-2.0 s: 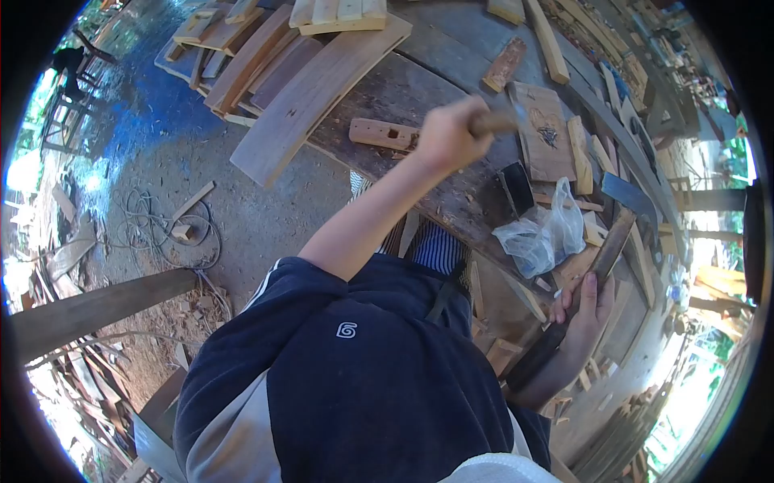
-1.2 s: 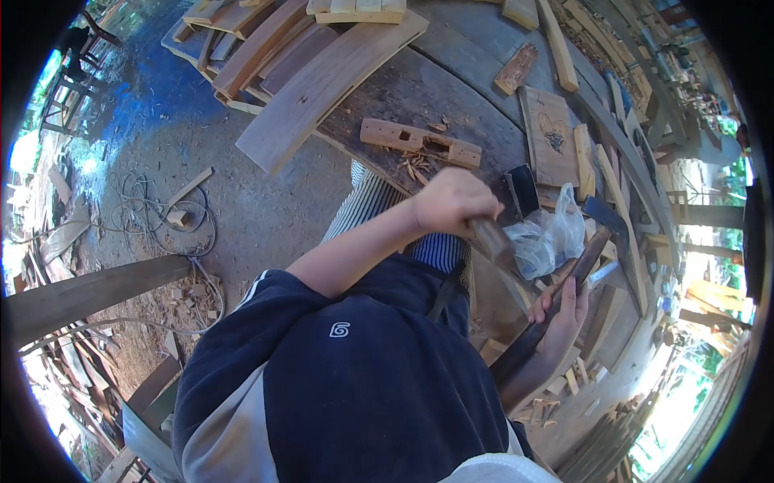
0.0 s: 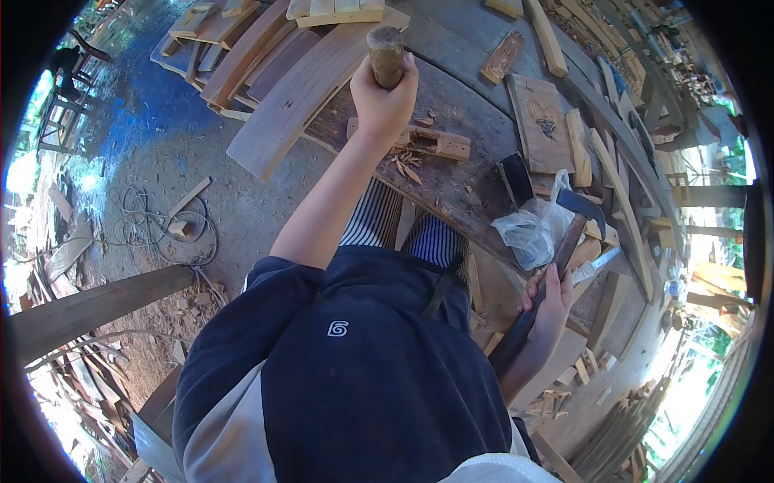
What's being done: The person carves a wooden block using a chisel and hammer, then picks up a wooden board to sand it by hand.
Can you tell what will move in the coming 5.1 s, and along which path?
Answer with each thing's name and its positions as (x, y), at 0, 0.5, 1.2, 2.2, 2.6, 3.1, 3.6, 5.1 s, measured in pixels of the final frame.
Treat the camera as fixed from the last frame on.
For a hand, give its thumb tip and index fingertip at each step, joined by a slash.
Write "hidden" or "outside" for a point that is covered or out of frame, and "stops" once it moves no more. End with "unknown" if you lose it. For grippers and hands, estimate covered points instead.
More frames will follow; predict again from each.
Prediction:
wooden-handled chisel: (387, 64) (396, 67) (476, 94) (484, 111) (494, 130) (496, 121) (496, 123) (509, 129)
claw hammer: (554, 273) (551, 268) (618, 271) (617, 244) (613, 263) (597, 262) (590, 257) (594, 236)
left hand: (412, 56)/(406, 62) (420, 59)/(412, 70) (479, 102)/(466, 90) (476, 117)/(467, 104) (485, 131)/(478, 118) (489, 126)/(482, 106) (490, 128)/(482, 108) (493, 131)/(489, 116)
right hand: (556, 265)/(548, 270) (551, 263)/(544, 271) (636, 255)/(618, 255) (643, 233)/(626, 216) (639, 254)/(620, 244) (621, 247)/(602, 242) (614, 238)/(595, 233) (627, 222)/(612, 222)

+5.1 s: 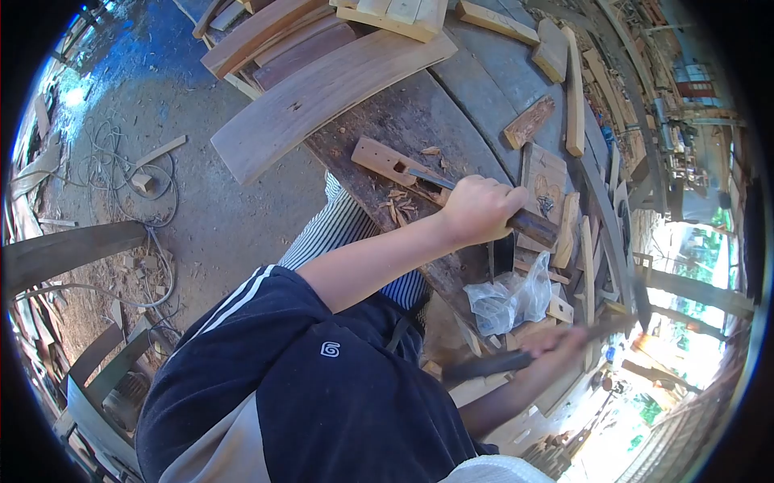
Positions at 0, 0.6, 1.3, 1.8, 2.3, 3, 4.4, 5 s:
wooden-handled chisel: (522, 222) (512, 192) (526, 198) (524, 179) (522, 191) (431, 130) (434, 239) (397, 147)
claw hammer: (562, 344) (536, 312) (593, 367) (625, 387) (618, 347) (518, 339) (475, 365) (472, 356)
left hand: (506, 216)/(509, 204) (496, 188)/(494, 175) (510, 203)/(511, 182) (517, 184)/(510, 169) (510, 193)/(505, 178) (454, 128)/(448, 124) (467, 222)/(450, 228) (407, 166)/(388, 147)
right hand: (595, 343)/(582, 337) (534, 312)/(525, 315) (616, 359)/(611, 338) (659, 395)/(652, 365) (632, 328)/(617, 307) (529, 333)/(523, 336) (479, 362)/(473, 357) (480, 353)/(472, 345)

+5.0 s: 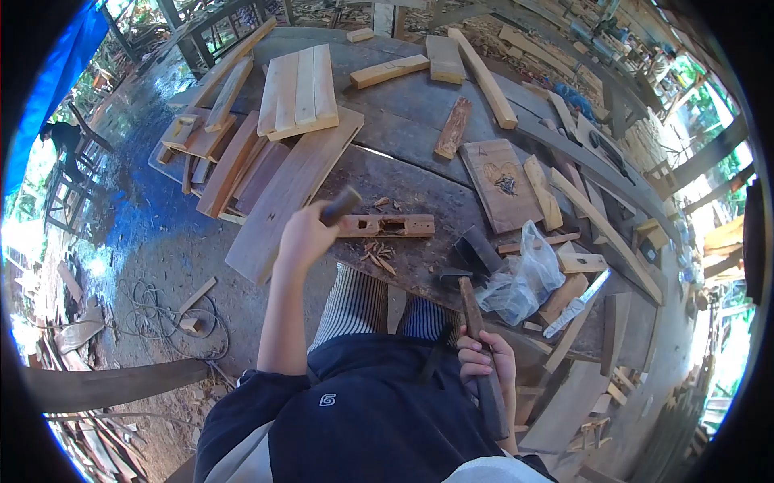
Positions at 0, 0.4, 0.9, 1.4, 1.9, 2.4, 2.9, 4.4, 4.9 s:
wooden-handled chisel: (335, 209) (359, 227) (367, 236) (365, 238) (386, 277) hidden hidden (415, 338) (422, 346)
claw hammer: (478, 338) (477, 338) (476, 334) (476, 335) (476, 336) (472, 327) (468, 318) (438, 326) (449, 325)
left hand: (346, 218)/(332, 212) (365, 237)/(347, 231) (368, 246)/(351, 239) (367, 246)/(350, 237) (385, 287)/(376, 271) (394, 356)/(389, 343) (401, 348)/(393, 341) (425, 357)/(438, 333) (427, 358)/(437, 332)

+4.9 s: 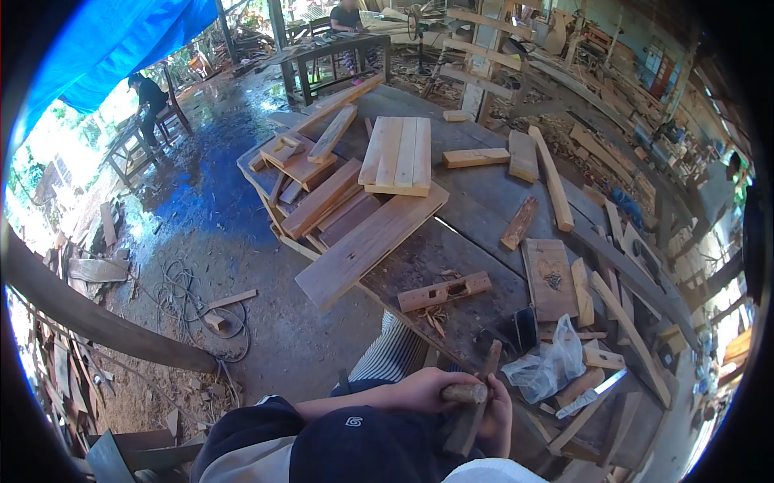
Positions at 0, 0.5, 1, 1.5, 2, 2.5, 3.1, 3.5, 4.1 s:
wooden-handled chisel: (458, 394) (421, 386) (423, 391) (423, 389) (419, 378) (403, 363) (439, 367) (470, 345) (471, 368)
left hand: (460, 404)/(474, 385) (416, 391)/(419, 383) (408, 394)/(415, 386) (409, 393)/(413, 385) (406, 385)/(410, 376) (398, 372)/(402, 362) (443, 380)/(437, 370) (479, 356)/(473, 344) (476, 376)/(475, 364)

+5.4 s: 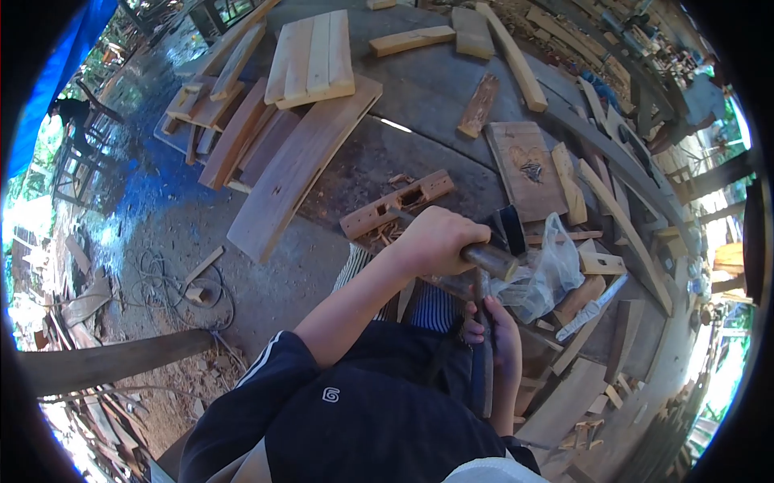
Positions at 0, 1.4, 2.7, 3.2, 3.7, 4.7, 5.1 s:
wooden-handled chisel: (481, 256) (477, 248) (455, 261) (483, 205) (472, 226) (491, 201) (500, 186)
left hand: (471, 257)/(478, 244) (475, 244)/(473, 233) (462, 246)/(449, 242) (477, 203)/(472, 194) (469, 206)/(458, 211) (484, 203)/(480, 192) (494, 191)/(489, 180)

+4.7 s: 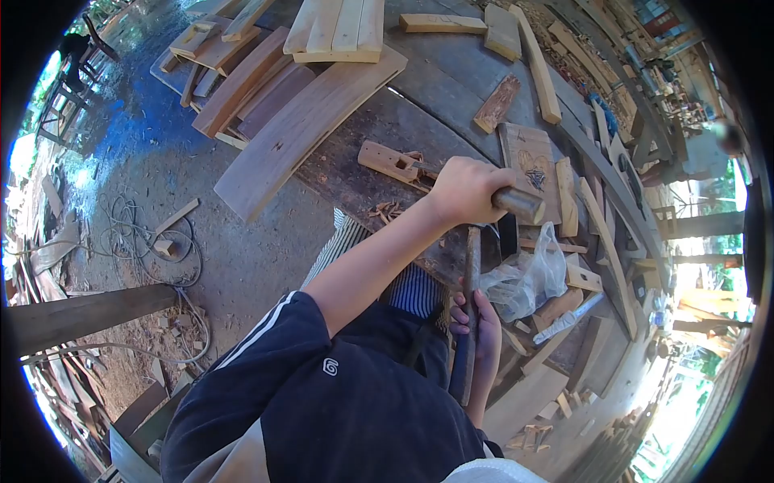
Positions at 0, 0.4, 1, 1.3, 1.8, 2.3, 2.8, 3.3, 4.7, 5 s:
wooden-handled chisel: (509, 200) (518, 188) (517, 185) (514, 179) (502, 175) (516, 199) (515, 198) (512, 192) stops
claw hammer: (470, 298) (470, 296) (594, 307) (562, 286) (571, 295) (586, 326) (580, 327) (582, 325) (580, 316) (569, 306)
left hand: (501, 201)/(501, 190) (511, 191)/(509, 179) (513, 190)/(512, 178) (510, 184)/(509, 173) (497, 180)/(495, 169) (505, 201)/(505, 188) (505, 201)/(505, 189) (505, 195)/(503, 185) (505, 187)/(502, 173) (507, 191)/(505, 178)

